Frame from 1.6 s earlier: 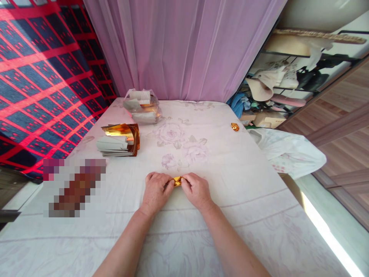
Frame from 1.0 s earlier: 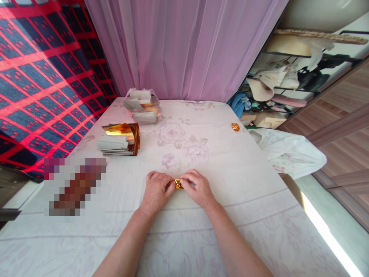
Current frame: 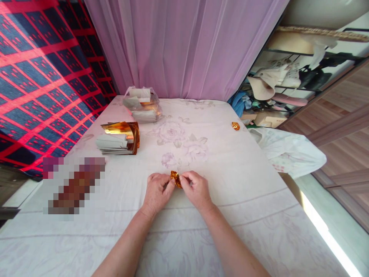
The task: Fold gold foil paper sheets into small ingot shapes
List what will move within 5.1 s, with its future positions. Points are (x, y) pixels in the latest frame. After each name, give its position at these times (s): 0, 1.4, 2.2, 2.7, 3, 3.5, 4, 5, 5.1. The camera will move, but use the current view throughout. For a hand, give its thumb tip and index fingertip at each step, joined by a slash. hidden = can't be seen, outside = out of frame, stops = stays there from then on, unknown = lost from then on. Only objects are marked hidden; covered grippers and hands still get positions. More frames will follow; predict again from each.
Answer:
left hand: (173, 179)/(171, 189) (173, 182)/(170, 190) (173, 181)/(170, 190) (174, 183)/(172, 190) (174, 182)/(173, 181) (174, 182)/(180, 178) (173, 180)/(176, 180) (169, 181)/(170, 185) (168, 181)/(169, 186)

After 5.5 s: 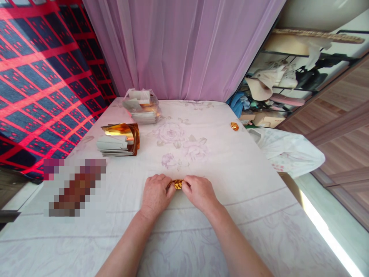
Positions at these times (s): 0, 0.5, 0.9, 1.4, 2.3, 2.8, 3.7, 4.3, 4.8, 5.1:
right hand: (186, 182)/(186, 189) (185, 181)/(186, 190) (185, 183)/(189, 191) (186, 182)/(188, 192) (186, 181)/(185, 183) (181, 179)/(177, 179) (183, 179)/(179, 180) (184, 179)/(181, 182) (185, 182)/(187, 189) (185, 181)/(187, 190)

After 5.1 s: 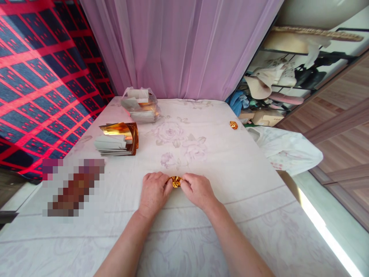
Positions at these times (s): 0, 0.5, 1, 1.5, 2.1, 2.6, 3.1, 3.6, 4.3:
left hand: (169, 180)/(169, 187) (169, 180)/(168, 187) (170, 183)/(168, 190) (170, 186)/(169, 188) (172, 191)/(176, 187) (170, 193)/(177, 187) (175, 191)/(182, 183) (173, 189)/(177, 182) (173, 187)/(175, 183)
right hand: (184, 181)/(187, 189) (186, 180)/(185, 185) (186, 183)/(185, 186) (186, 185)/(184, 183) (188, 191)/(180, 183) (183, 196)/(177, 182) (186, 194)/(182, 182) (182, 188)/(179, 178) (187, 188)/(184, 185)

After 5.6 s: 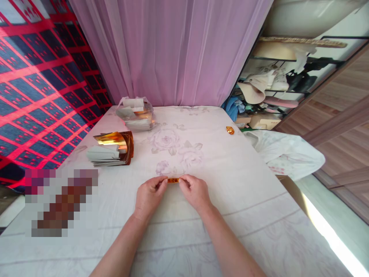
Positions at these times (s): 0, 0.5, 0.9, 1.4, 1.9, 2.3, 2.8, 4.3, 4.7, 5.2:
left hand: (165, 181)/(167, 180) (164, 183)/(165, 186) (164, 184)/(165, 188) (165, 184)/(166, 190) (166, 184)/(166, 190) (167, 184)/(167, 192) (168, 184)/(167, 194) (169, 182)/(166, 192) (168, 182)/(166, 193) (166, 185)/(164, 195)
right hand: (181, 180)/(178, 181) (182, 180)/(179, 185) (182, 181)/(179, 186) (182, 181)/(179, 187) (181, 181)/(179, 190) (182, 182)/(181, 191) (181, 182)/(182, 192) (180, 182)/(180, 192) (179, 183)/(180, 193) (180, 183)/(183, 194)

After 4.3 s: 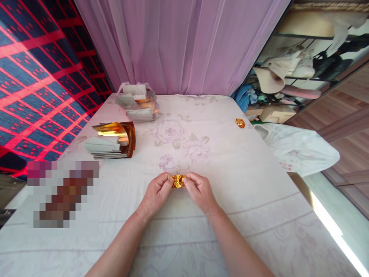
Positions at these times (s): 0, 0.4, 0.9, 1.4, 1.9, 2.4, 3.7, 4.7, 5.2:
folded gold foil ingot: (178, 181) (178, 182) (178, 183) (178, 177) (182, 165) (211, 142) hidden (233, 122) (232, 122)
left hand: (173, 178)/(169, 188) (172, 178)/(169, 189) (169, 181)/(167, 191) (169, 176)/(169, 184) (152, 165)/(157, 176) (137, 160)/(146, 169) (139, 162)/(146, 171) (140, 162)/(146, 171) (132, 162)/(145, 169)
right hand: (184, 179)/(184, 188) (184, 180)/(184, 190) (184, 180)/(188, 190) (187, 176)/(185, 183) (193, 171)/(191, 177) (217, 150)/(216, 153) unknown

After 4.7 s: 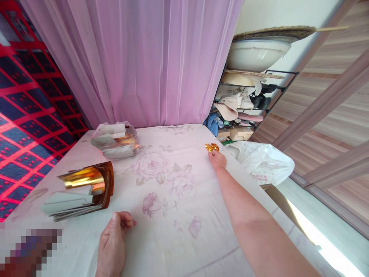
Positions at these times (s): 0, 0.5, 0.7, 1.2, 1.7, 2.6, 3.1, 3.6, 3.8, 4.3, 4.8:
gold foil sheet with white back: hidden hidden hidden hidden (97, 186) (144, 176) (162, 179) (174, 200) (180, 200) (174, 209) (162, 214)
left hand: (119, 214)/(128, 223) (109, 217)/(126, 221) (93, 225)/(116, 223) (84, 227)/(111, 223) (86, 225)/(113, 221) (89, 224)/(114, 221) (93, 221)/(117, 219) (149, 223)/(147, 210) (157, 229)/(154, 205) (155, 231)/(160, 226) (152, 226)/(145, 227)
right hand: (209, 153)/(209, 156) (193, 161)/(192, 162) (160, 168)/(160, 170) (100, 181)/(113, 187) (101, 186)/(109, 190) (147, 184)/(146, 184) (166, 183)/(166, 186) (181, 204)/(179, 203) (182, 209)/(182, 208) (180, 217)/(177, 202) (181, 217)/(174, 209)

